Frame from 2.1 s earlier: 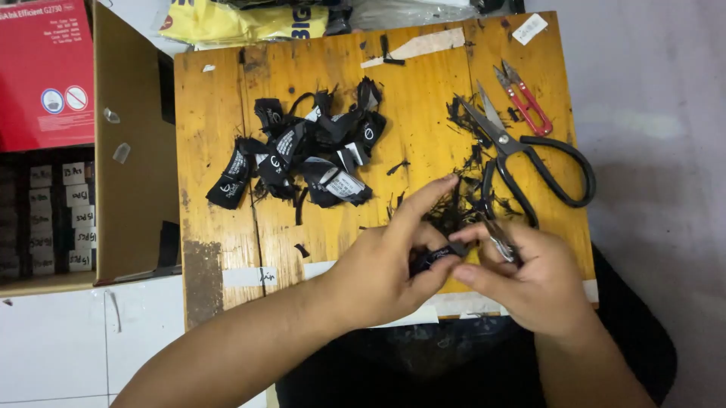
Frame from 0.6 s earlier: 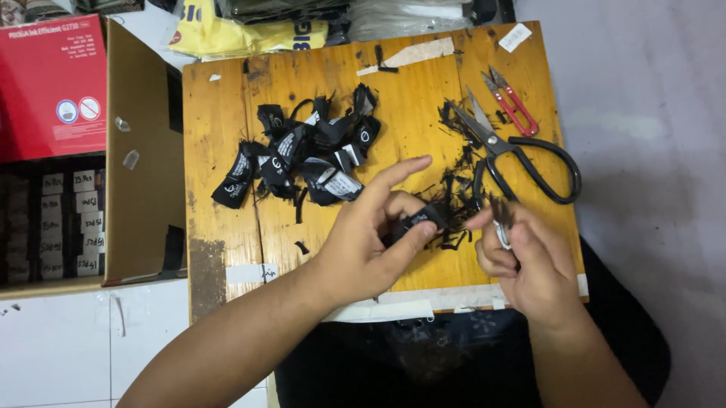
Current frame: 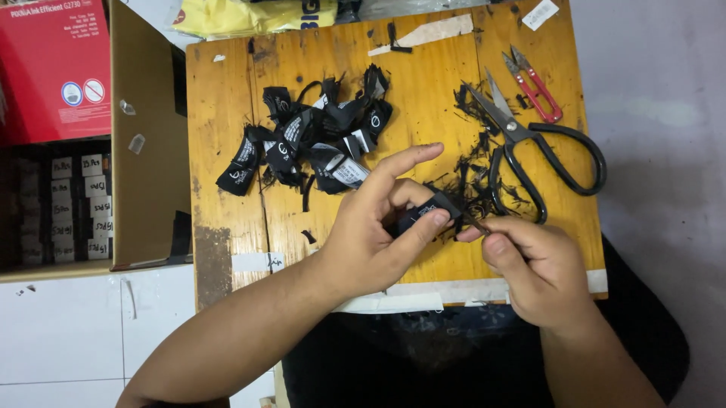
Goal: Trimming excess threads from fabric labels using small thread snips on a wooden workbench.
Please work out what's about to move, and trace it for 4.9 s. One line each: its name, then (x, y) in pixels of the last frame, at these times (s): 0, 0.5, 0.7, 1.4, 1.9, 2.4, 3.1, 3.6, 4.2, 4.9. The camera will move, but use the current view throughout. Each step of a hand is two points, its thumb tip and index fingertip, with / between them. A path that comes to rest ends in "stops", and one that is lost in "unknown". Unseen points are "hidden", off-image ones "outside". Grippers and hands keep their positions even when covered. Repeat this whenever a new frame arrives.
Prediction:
black fabric label with white print: (425, 212) (427, 216) (428, 216) (427, 215) (430, 218) (436, 232) (438, 233) (439, 234) (434, 233) (467, 229)
black thread snips: (481, 228) (482, 230) (482, 230) (481, 228) (482, 228) (483, 240) (483, 237) (484, 236) (518, 208) (524, 230)
left hand: (445, 216)/(438, 148) (448, 220)/(444, 154) (449, 221)/(445, 155) (449, 221)/(442, 154) (451, 224)/(449, 161) (456, 239)/(466, 174) (458, 241)/(465, 177) (459, 241)/(467, 177) (449, 240)/(463, 205) (466, 239)/(449, 237)
right hand: (489, 239)/(462, 236) (489, 239)/(461, 239) (488, 238)/(461, 237) (487, 238)/(461, 237) (489, 238)/(464, 238) (493, 241)/(465, 252) (490, 238)/(503, 275) (488, 238)/(490, 268) (520, 222)/(489, 213) (484, 233)/(487, 231)

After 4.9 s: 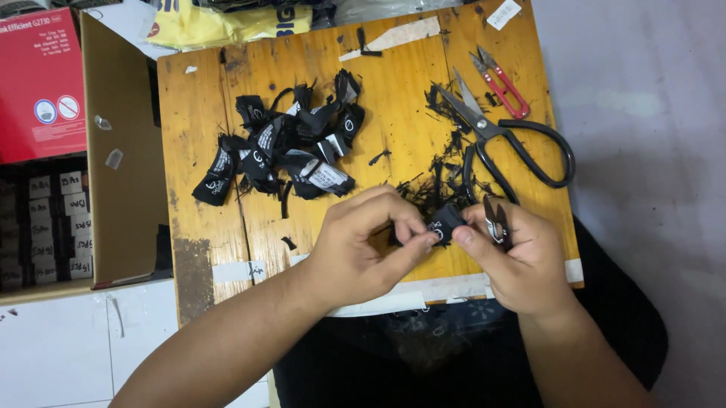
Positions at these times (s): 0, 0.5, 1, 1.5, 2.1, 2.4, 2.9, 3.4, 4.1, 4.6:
black fabric label with white print: (440, 227) (435, 224) (404, 197) (405, 207) (440, 227) (434, 229) (433, 227) (429, 229) (421, 219) (399, 212)
black thread snips: (497, 224) (494, 216) (476, 218) (462, 218) (498, 221) (495, 224) (491, 219) (504, 219) (481, 230) (456, 220)
left hand: (437, 236)/(420, 236) (436, 233)/(432, 219) (409, 203)/(412, 193) (415, 210)/(413, 201) (443, 265)/(423, 263) (436, 241)/(417, 231) (432, 233)/(431, 221) (427, 223)/(423, 220) (415, 218)/(407, 212) (415, 215)/(398, 187)
right hand: (459, 229)/(462, 227) (459, 224)/(464, 224) (490, 219)/(450, 222) (465, 228)/(443, 228) (465, 223)/(466, 213) (462, 227)/(464, 219) (471, 227)/(461, 218) (473, 221)/(468, 199) (454, 229)/(449, 216) (465, 233)/(443, 239)

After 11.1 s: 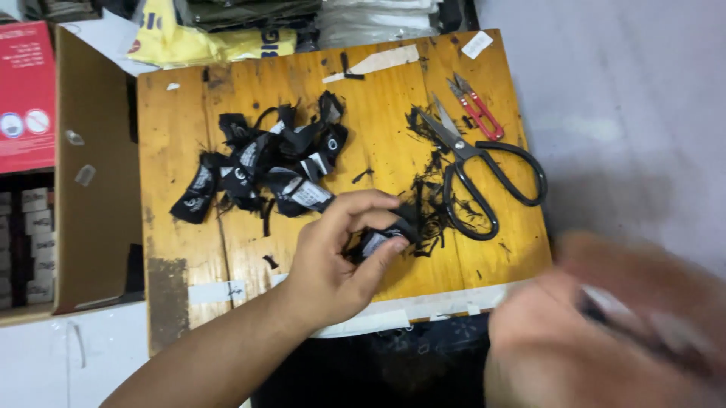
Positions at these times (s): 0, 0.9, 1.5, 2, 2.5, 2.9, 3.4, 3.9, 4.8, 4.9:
black fabric label with white print: (387, 235) (415, 243) (413, 244) (411, 239) (412, 238) (416, 239) (416, 239) (412, 249) (366, 228) (365, 227)
black thread snips: (635, 331) (504, 235) (504, 248) (523, 247) (513, 251) (506, 258) (502, 261) (508, 257) (429, 239) (427, 239)
left hand: (402, 242)/(394, 205) (420, 264)/(383, 276) (427, 265)/(422, 256) (418, 256)/(410, 224) (420, 256)/(412, 231) (422, 262)/(413, 227) (420, 259)/(413, 228) (418, 261)/(417, 250) (388, 226)/(391, 217) (388, 225)/(391, 216)
right hand: (689, 330)/(676, 330) (439, 249)/(481, 239) (438, 250)/(476, 248) (452, 242)/(501, 244) (437, 244)/(487, 248) (432, 249)/(481, 255) (432, 253)/(480, 264) (435, 263)/(483, 265) (436, 250)/(415, 258) (433, 251)/(415, 261)

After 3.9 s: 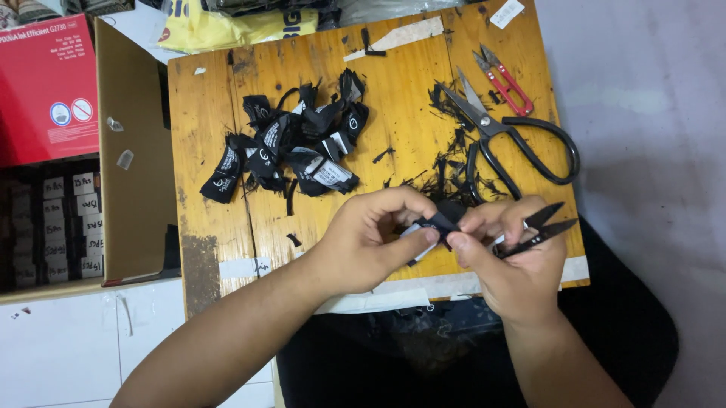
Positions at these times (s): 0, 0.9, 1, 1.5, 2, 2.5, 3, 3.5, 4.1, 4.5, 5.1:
black fabric label with white print: (432, 226) (384, 203) stops
black thread snips: (532, 233) (450, 216) (448, 216) stops
left hand: (438, 237)/(437, 225) (407, 200)/(410, 192) (407, 199)/(410, 191) (409, 198)/(417, 193) (405, 198)/(418, 194) (413, 203)/(416, 200) stops
right hand: (455, 240)/(505, 241) (456, 226)/(435, 235) (454, 227)/(435, 238) (449, 228)/(432, 245) stops

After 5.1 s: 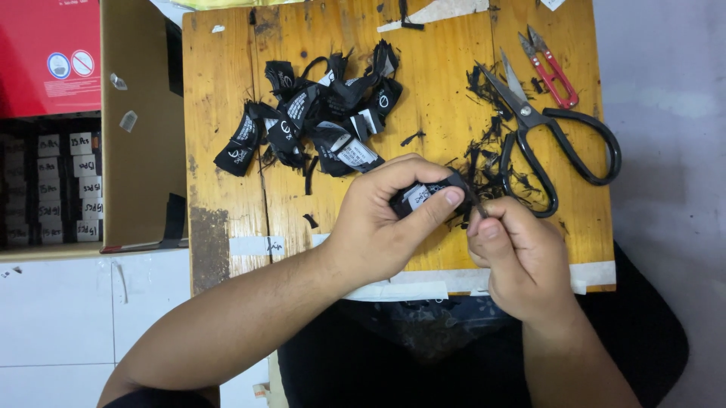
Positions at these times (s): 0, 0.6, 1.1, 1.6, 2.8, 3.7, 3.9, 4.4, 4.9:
left hand: (458, 190)/(461, 187) (459, 192)/(463, 189) (446, 178)/(454, 177) (442, 179)/(452, 177) (435, 179)/(447, 178) stops

